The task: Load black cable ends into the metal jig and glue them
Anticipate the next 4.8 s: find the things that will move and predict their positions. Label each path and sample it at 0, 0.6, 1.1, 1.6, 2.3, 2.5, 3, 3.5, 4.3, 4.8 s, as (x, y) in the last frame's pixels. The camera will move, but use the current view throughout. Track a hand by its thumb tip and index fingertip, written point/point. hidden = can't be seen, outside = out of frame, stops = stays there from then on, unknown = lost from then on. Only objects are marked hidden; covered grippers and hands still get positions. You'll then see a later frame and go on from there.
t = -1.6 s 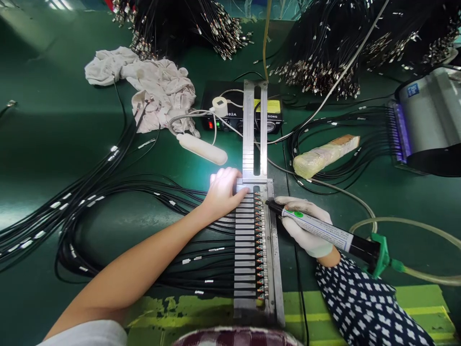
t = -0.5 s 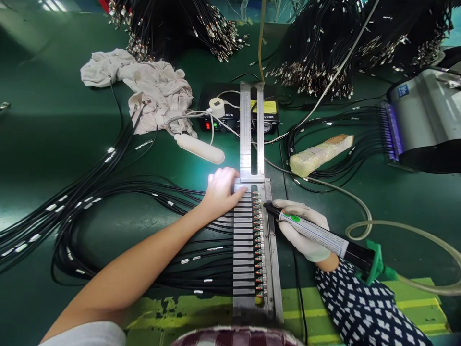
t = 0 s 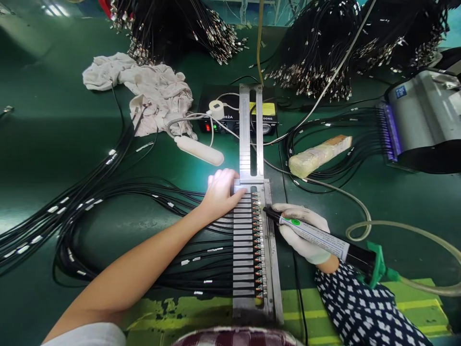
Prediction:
black glue syringe with white label and green cap: (326, 241) (325, 238) (334, 251) (326, 248) (327, 250) (328, 250) (325, 246) (329, 259) stops
right hand: (280, 223)/(283, 218) (280, 221)/(282, 216) (283, 227)/(287, 221) (280, 228)/(282, 222) (280, 231)/(283, 225) (281, 231)/(283, 225) (279, 227)/(282, 221) (281, 240)/(284, 231) stops

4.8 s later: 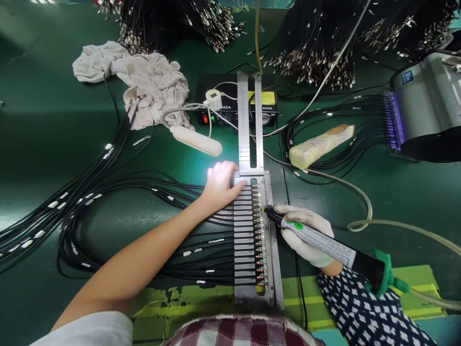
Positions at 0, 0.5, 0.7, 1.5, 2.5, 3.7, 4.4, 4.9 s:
black glue syringe with white label and green cap: (330, 247) (336, 254) (332, 256) (333, 255) (334, 261) (337, 262) (344, 275) (336, 270)
right hand: (281, 229)/(284, 220) (283, 232)/(287, 223) (282, 236)/(286, 228) (282, 236)/(285, 228) (284, 240)/(286, 232) (284, 243)/(287, 233) (289, 248)/(292, 241) (283, 249)/(286, 239)

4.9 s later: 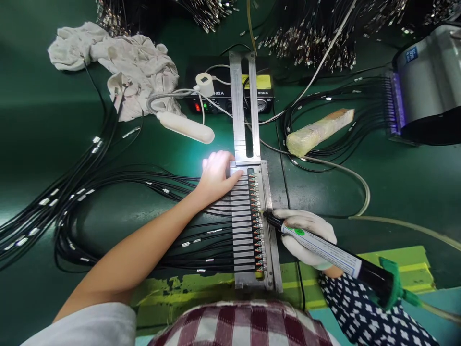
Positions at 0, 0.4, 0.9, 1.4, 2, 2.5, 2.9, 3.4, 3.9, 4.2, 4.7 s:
black glue syringe with white label and green cap: (333, 254) (335, 256) (335, 255) (343, 264) (336, 263) (338, 265) (336, 264) (336, 263) (339, 273) stops
right hand: (281, 236)/(284, 226) (283, 236)/(285, 228) (283, 236)/(285, 226) (286, 240)/(288, 231) (283, 243)/(285, 233) (284, 245)/(286, 235) (283, 244)/(286, 233) (283, 243)/(286, 234) (285, 250)/(286, 240) (285, 251)/(286, 241) (286, 253)/(289, 244)

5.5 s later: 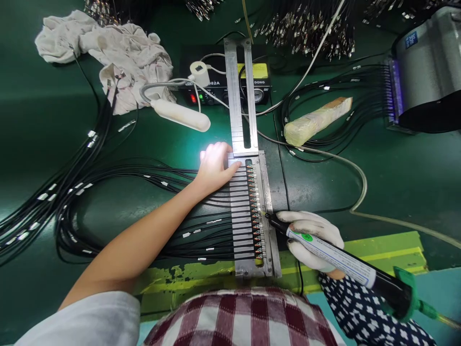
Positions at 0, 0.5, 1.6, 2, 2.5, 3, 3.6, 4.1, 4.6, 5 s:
black glue syringe with white label and green cap: (344, 261) (337, 261) (339, 264) (343, 269) stops
right hand: (288, 239)/(289, 230) (285, 240)/(286, 232) (286, 243)/(287, 235) (287, 247)/(290, 236) (286, 249)/(288, 241) stops

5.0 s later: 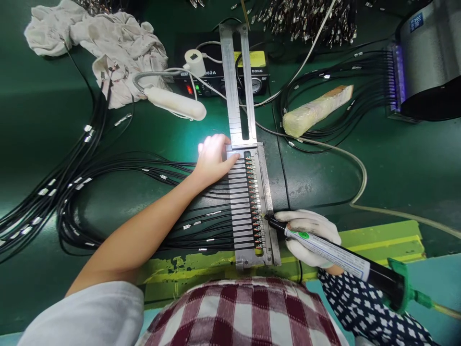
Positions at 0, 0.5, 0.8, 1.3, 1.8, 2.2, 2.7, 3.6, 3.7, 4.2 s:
black glue syringe with white label and green cap: (339, 256) (340, 269) (339, 266) (342, 271) (343, 268) (340, 265) (343, 279) (344, 279) (345, 279) (342, 276)
right hand: (286, 238)/(287, 229) (285, 248)/(287, 238) (284, 247)/(287, 237) (285, 250)/(287, 240) (288, 246)/(289, 239) (286, 244)/(287, 236) (287, 253)/(288, 246) (289, 255)/(289, 248) (288, 256)/(288, 247) (286, 253)/(287, 243)

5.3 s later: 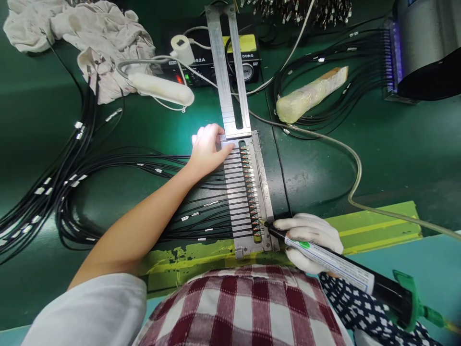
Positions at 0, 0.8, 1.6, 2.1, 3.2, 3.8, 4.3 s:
black glue syringe with white label and green cap: (343, 267) (341, 264) (340, 263) (353, 280) (346, 276) (343, 274) (345, 279)
right hand: (286, 248)/(286, 239) (287, 245)/(286, 236) (285, 243)/(286, 235) (294, 253)/(293, 246) (290, 254)/(290, 247) stops

